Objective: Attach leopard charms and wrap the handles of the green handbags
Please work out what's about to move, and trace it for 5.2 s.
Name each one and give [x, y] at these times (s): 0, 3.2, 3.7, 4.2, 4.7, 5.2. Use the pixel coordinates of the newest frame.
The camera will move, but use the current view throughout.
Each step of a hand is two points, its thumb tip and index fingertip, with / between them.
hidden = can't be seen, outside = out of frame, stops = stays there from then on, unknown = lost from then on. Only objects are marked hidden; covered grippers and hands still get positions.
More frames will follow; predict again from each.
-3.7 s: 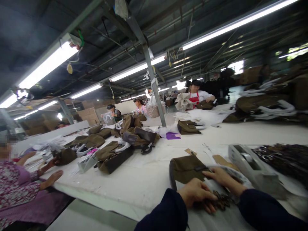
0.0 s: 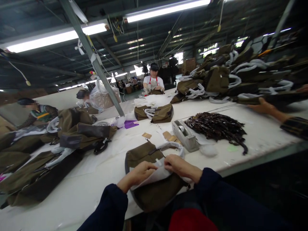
white wrapping sheet: [155, 173] hidden hidden [141, 173] stops

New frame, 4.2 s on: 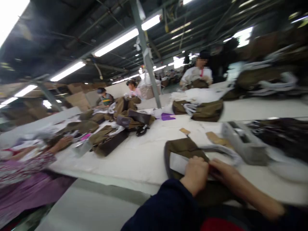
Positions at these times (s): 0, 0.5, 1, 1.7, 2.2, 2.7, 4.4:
white wrapping sheet: [182, 164] [186, 167] [184, 166] [187, 167] [186, 168] stops
left hand: [208, 171]/[207, 172] [208, 170]/[211, 175] [211, 168]/[215, 173] [211, 177]/[215, 180] [212, 186]/[217, 183] [212, 180]/[213, 184] [210, 178]/[214, 182]
right hand: [209, 169]/[213, 177] [220, 184]/[213, 173] [216, 189]/[212, 172] [232, 181]/[224, 170] [232, 183]/[218, 178] [266, 149]/[259, 146] [215, 171]/[219, 176]

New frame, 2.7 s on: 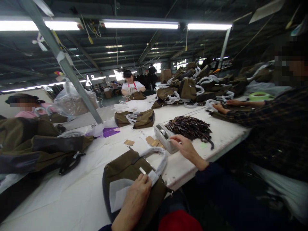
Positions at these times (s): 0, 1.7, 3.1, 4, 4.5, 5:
white wrapping sheet: [126, 190] [125, 191] [123, 192] [121, 192] stops
left hand: [150, 186]/[152, 189] [148, 185]/[152, 186] [146, 185]/[147, 190] [146, 183]/[147, 188] [146, 183]/[148, 186] [147, 185]/[150, 183]
right hand: [172, 142]/[169, 141] [150, 175]/[153, 179] [155, 176]/[156, 178] [151, 183]/[149, 178] [151, 182]/[147, 172] [150, 180]/[150, 179]

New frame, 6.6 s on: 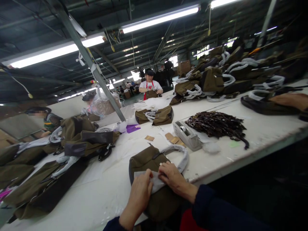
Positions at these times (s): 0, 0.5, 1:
left hand: [149, 183]/[153, 180] [149, 181]/[151, 175] [143, 181]/[147, 182]

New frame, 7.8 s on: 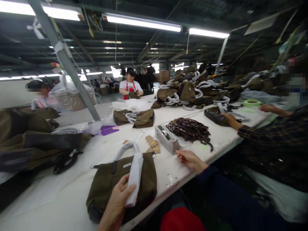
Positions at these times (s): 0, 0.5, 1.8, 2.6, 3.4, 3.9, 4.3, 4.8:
olive green handbag: [123, 185] [117, 190] [115, 191] [117, 187] [122, 194] [132, 208] [131, 206] [130, 198]
white wrapping sheet: [135, 177] [132, 181] [128, 181] [130, 181] [151, 198] [151, 198] [151, 198] [148, 187]
piece of clear tape: [175, 153] [134, 182] hidden hidden hidden hidden hidden hidden
left hand: [136, 186]/[132, 176] [133, 189]/[132, 177] [126, 185]/[129, 178] [130, 184]/[132, 179] [86, 208]/[85, 200] unknown
right hand: [172, 150]/[175, 153] [132, 186]/[139, 187] [130, 183]/[127, 182] [131, 187]/[134, 187] [147, 170]/[146, 158] [156, 172]/[151, 168] [159, 156]/[158, 155] [140, 173]/[138, 171]

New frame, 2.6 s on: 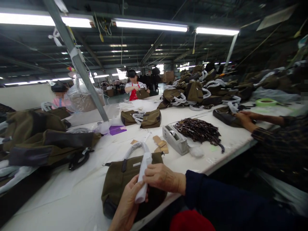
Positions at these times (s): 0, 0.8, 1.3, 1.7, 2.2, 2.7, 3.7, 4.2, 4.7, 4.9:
olive green handbag: [132, 181] [136, 188] [146, 202] [145, 200] [143, 193] [143, 184] [144, 188] stops
white wrapping sheet: [143, 176] [164, 194] [164, 194] [164, 194] [161, 184] stops
brown paper hang tag: [134, 142] [134, 142] [134, 142] [134, 142] [134, 142] [136, 150] [132, 148] [132, 149] [133, 147] [141, 129]
left hand: [146, 179]/[146, 175] [106, 197]/[103, 190] unknown
right hand: [145, 182]/[148, 183] [159, 168]/[157, 156] [168, 170]/[163, 166] [171, 154]/[170, 153] [152, 170]/[151, 168] [153, 171]/[152, 170] [136, 143]/[135, 144] [137, 144]/[134, 143] [133, 124]/[133, 125] [139, 120]/[138, 122]

